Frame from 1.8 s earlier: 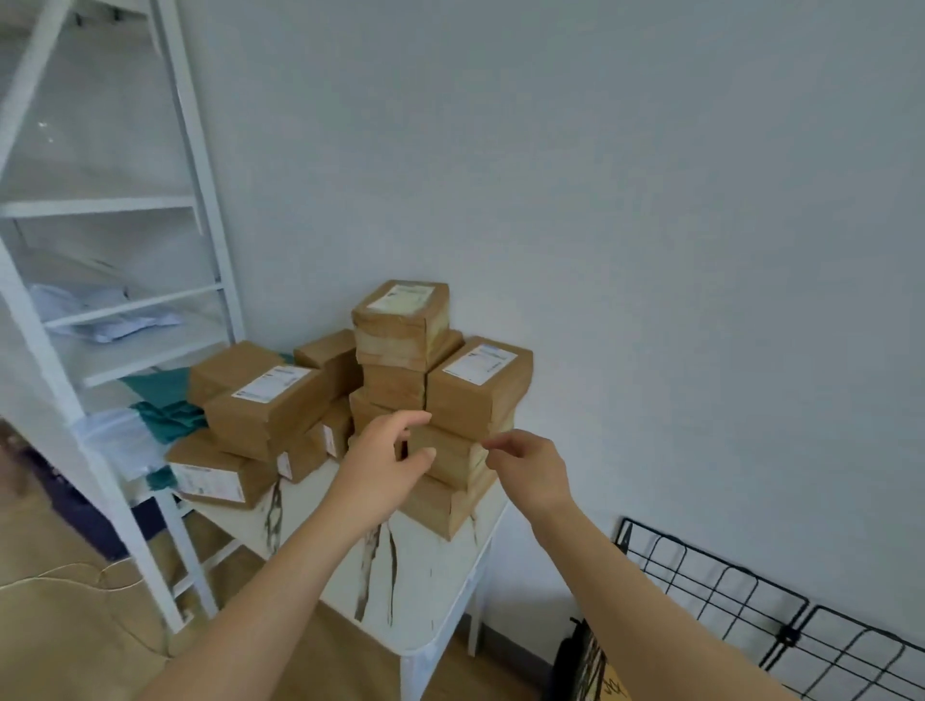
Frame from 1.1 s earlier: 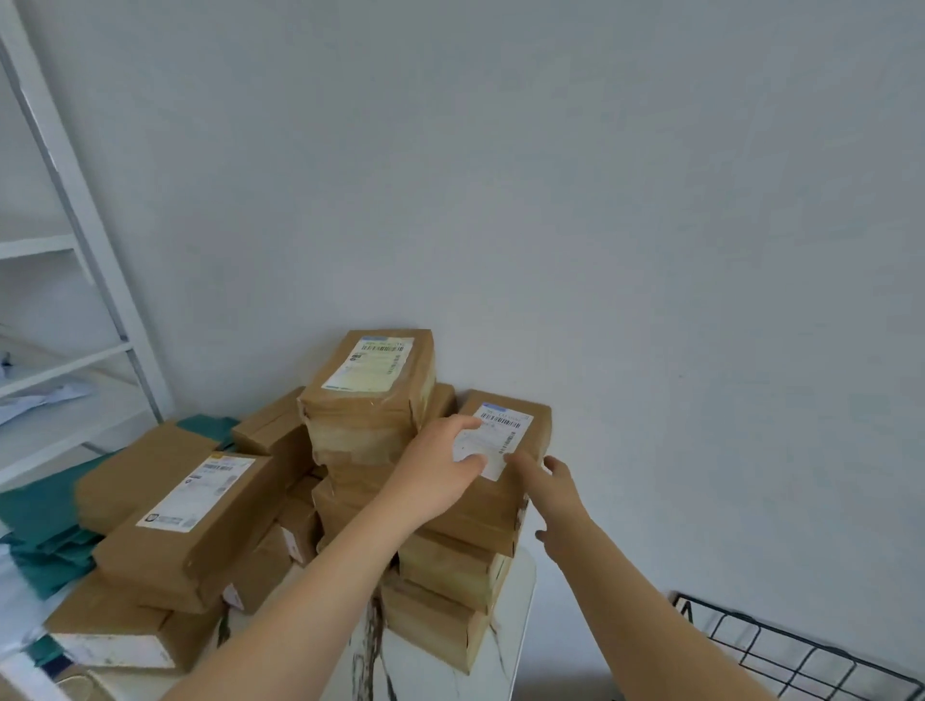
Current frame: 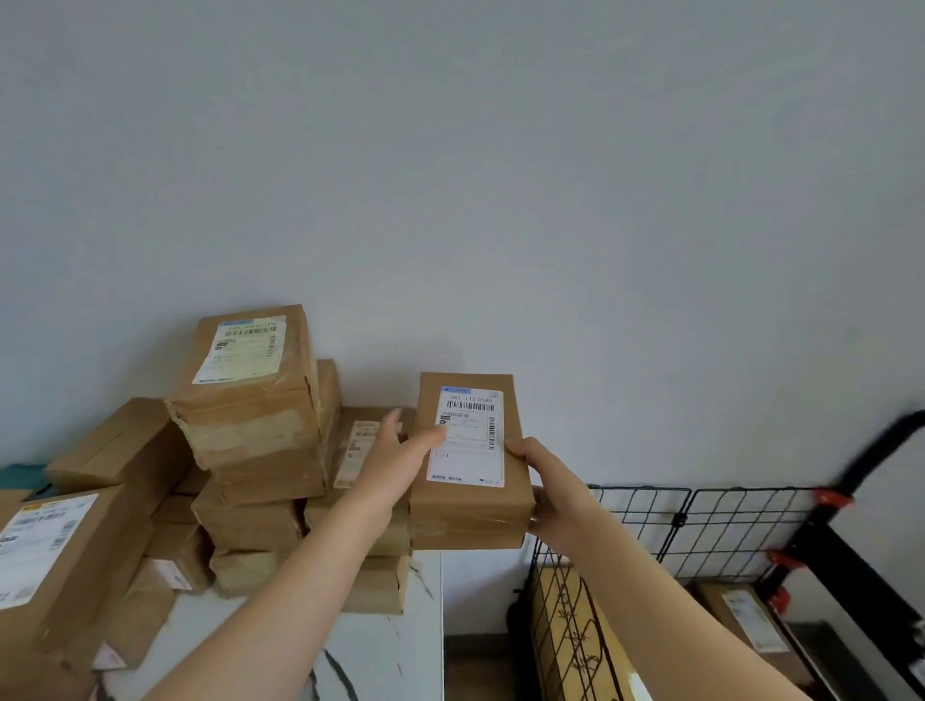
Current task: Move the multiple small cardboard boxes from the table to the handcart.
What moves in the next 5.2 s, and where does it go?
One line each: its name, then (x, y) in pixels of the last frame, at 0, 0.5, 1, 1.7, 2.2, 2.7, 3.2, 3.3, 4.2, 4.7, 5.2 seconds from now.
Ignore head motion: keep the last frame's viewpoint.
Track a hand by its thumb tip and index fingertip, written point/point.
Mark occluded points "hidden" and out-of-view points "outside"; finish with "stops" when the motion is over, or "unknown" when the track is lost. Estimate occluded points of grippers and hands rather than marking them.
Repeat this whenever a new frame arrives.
small cardboard box with blue-logo label: (468, 457) (605, 584) (719, 589) (847, 644) outside outside outside outside outside stops
left hand: (447, 425)/(407, 403) (596, 573)/(566, 532) (718, 585)/(678, 543) (844, 624)/(799, 610) outside outside outside outside (773, 660)/(753, 637) (661, 666)/(633, 611) outside/(338, 694)
right hand: (504, 449)/(496, 459) (649, 593)/(642, 594) (752, 599)/(747, 578) (870, 641)/(849, 624) outside outside outside outside (802, 660)/(778, 647) (693, 634)/(670, 626) outside

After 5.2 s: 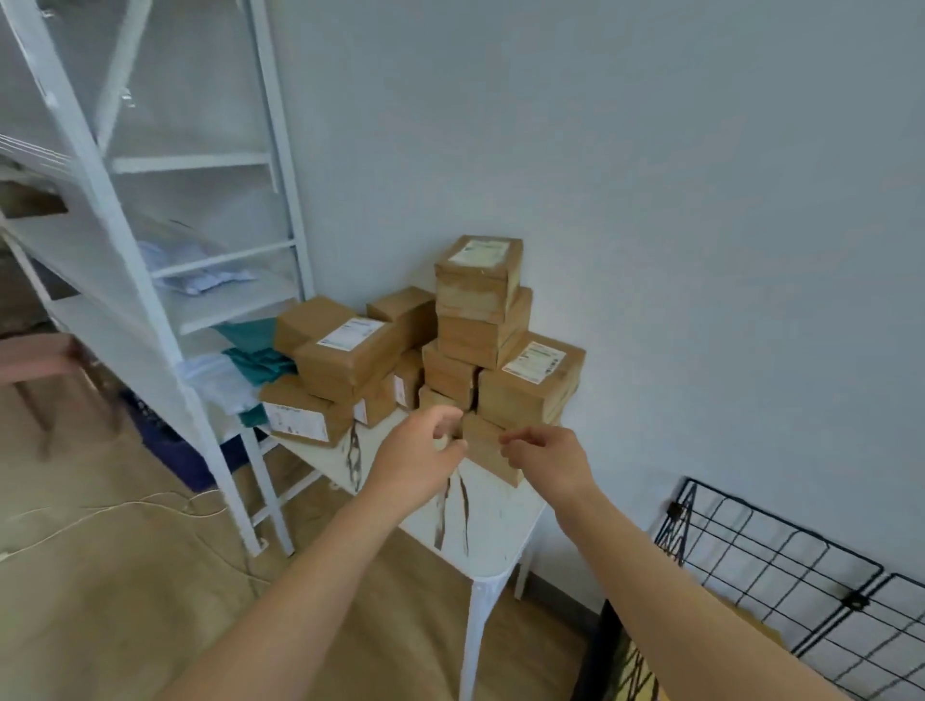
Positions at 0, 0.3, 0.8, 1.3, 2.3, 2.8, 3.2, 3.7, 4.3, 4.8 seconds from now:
small cardboard box with yellow-logo label: (348, 356) (348, 356) (348, 356) (346, 353) (357, 339) (351, 359) (389, 400) (570, 525) (872, 637) outside
left hand: (464, 432)/(463, 403) (376, 380)/(376, 358) (333, 332)/(331, 317) (333, 320)/(335, 307) (338, 303)/(345, 322) (328, 312)/(347, 332) (371, 348)/(391, 366) (550, 475)/(561, 482) (864, 589)/(849, 593) outside/(916, 602)
right hand: (511, 446)/(495, 439) (419, 398)/(406, 395) (378, 356)/(383, 348) (360, 332)/(383, 345) (352, 329)/(360, 345) (339, 373)/(360, 360) (380, 423)/(405, 407) (582, 574)/(593, 546) (906, 697)/(917, 673) outside

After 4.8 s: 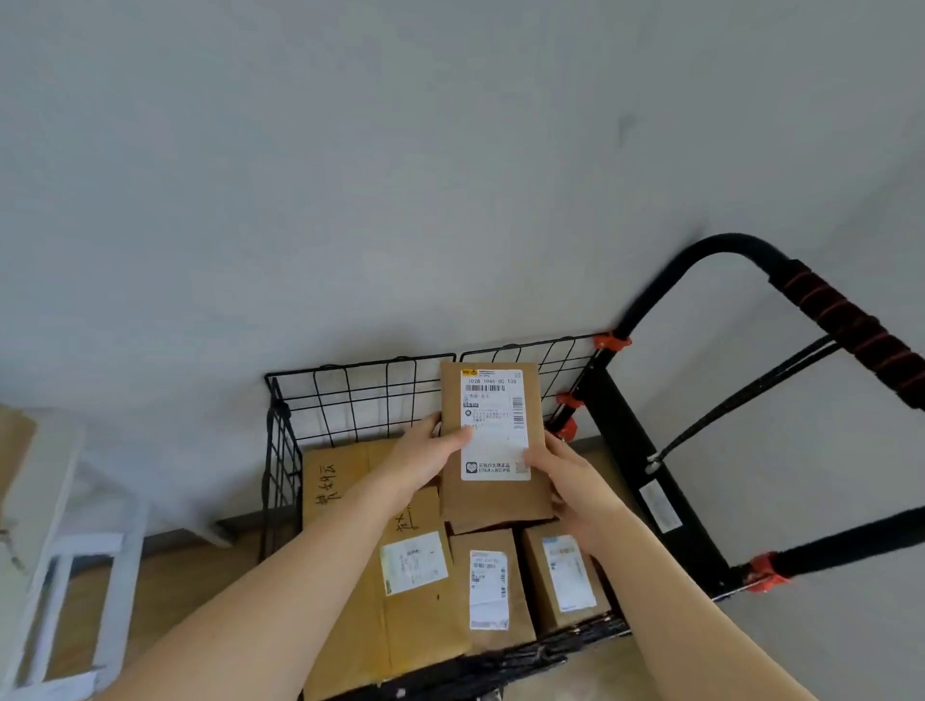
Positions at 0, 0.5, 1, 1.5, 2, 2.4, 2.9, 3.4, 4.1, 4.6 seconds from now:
small cardboard box with yellow-logo label: (493, 442) (497, 439) (474, 466) stops
left hand: (473, 426)/(464, 411) (482, 434)/(470, 420) (461, 469)/(450, 457) (465, 465)/(439, 452) (442, 468)/(438, 451) (385, 524)/(377, 480) outside unknown
right hand: (517, 450)/(524, 426) (517, 440)/(516, 427) (490, 466)/(490, 455) (500, 464)/(502, 457) (505, 470)/(491, 460) (445, 518)/(433, 506) outside outside outside outside

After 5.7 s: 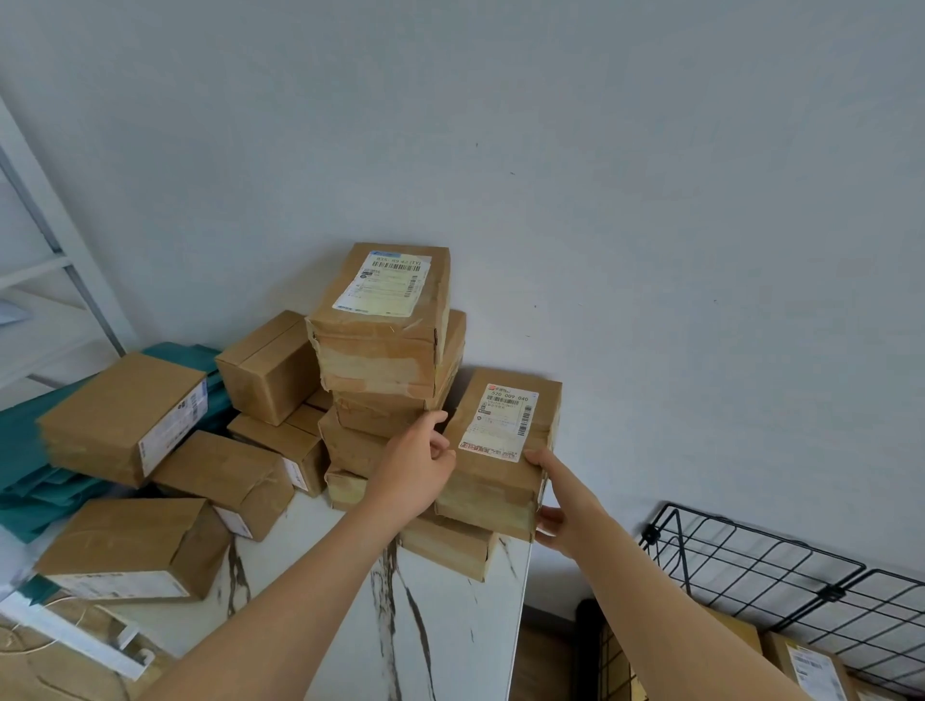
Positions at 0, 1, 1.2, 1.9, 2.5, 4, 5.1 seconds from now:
small cardboard box with red-logo label: (496, 447) (530, 471) (566, 506) (828, 658) outside outside hidden
left hand: (450, 443)/(446, 403) (490, 447)/(470, 432) (542, 482)/(526, 472) (825, 668)/(775, 597) outside outside outside
right hand: (519, 457)/(526, 473) (565, 499)/(566, 510) (606, 551)/(607, 559) outside/(915, 699) outside outside outside

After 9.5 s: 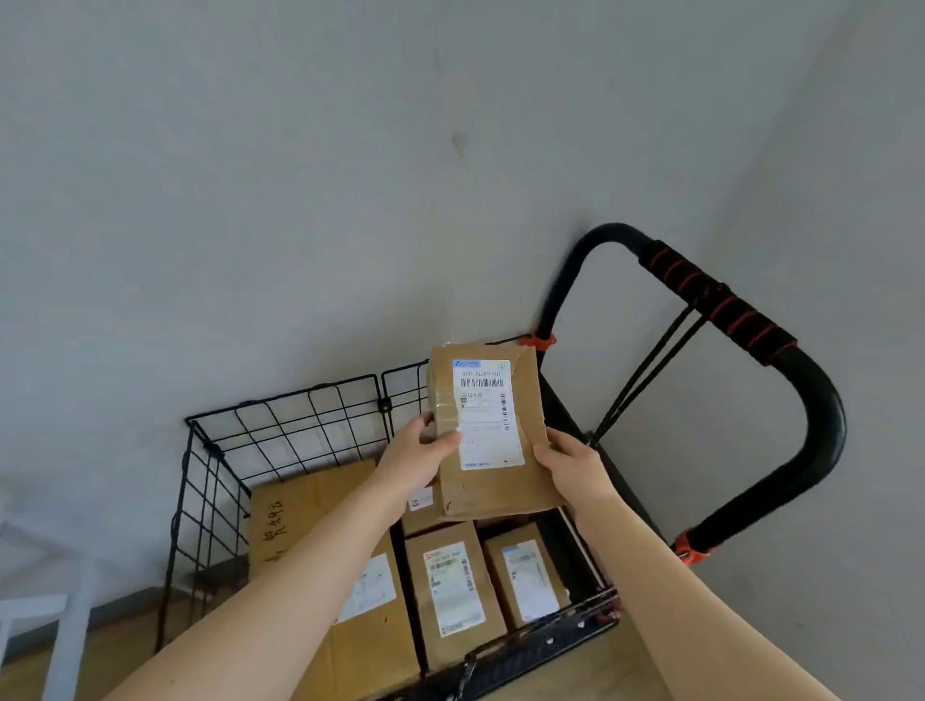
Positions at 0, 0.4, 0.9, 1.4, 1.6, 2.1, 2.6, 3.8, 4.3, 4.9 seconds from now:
taped cardboard box with blue-logo label: (490, 429) (502, 439) (489, 470) (484, 474) (484, 468) (487, 461) (487, 461) hidden hidden hidden
left hand: (462, 428)/(450, 406) (482, 420)/(477, 412) (473, 457)/(470, 455) (472, 456)/(458, 448) (467, 455)/(458, 443) (414, 469)/(413, 452) (112, 643)/(115, 589) unknown
right hand: (536, 440)/(538, 424) (529, 429)/(529, 416) (504, 449)/(498, 441) (503, 452)/(506, 446) (501, 453)/(500, 441) (472, 455)/(454, 451) (209, 599)/(170, 609) outside outside outside

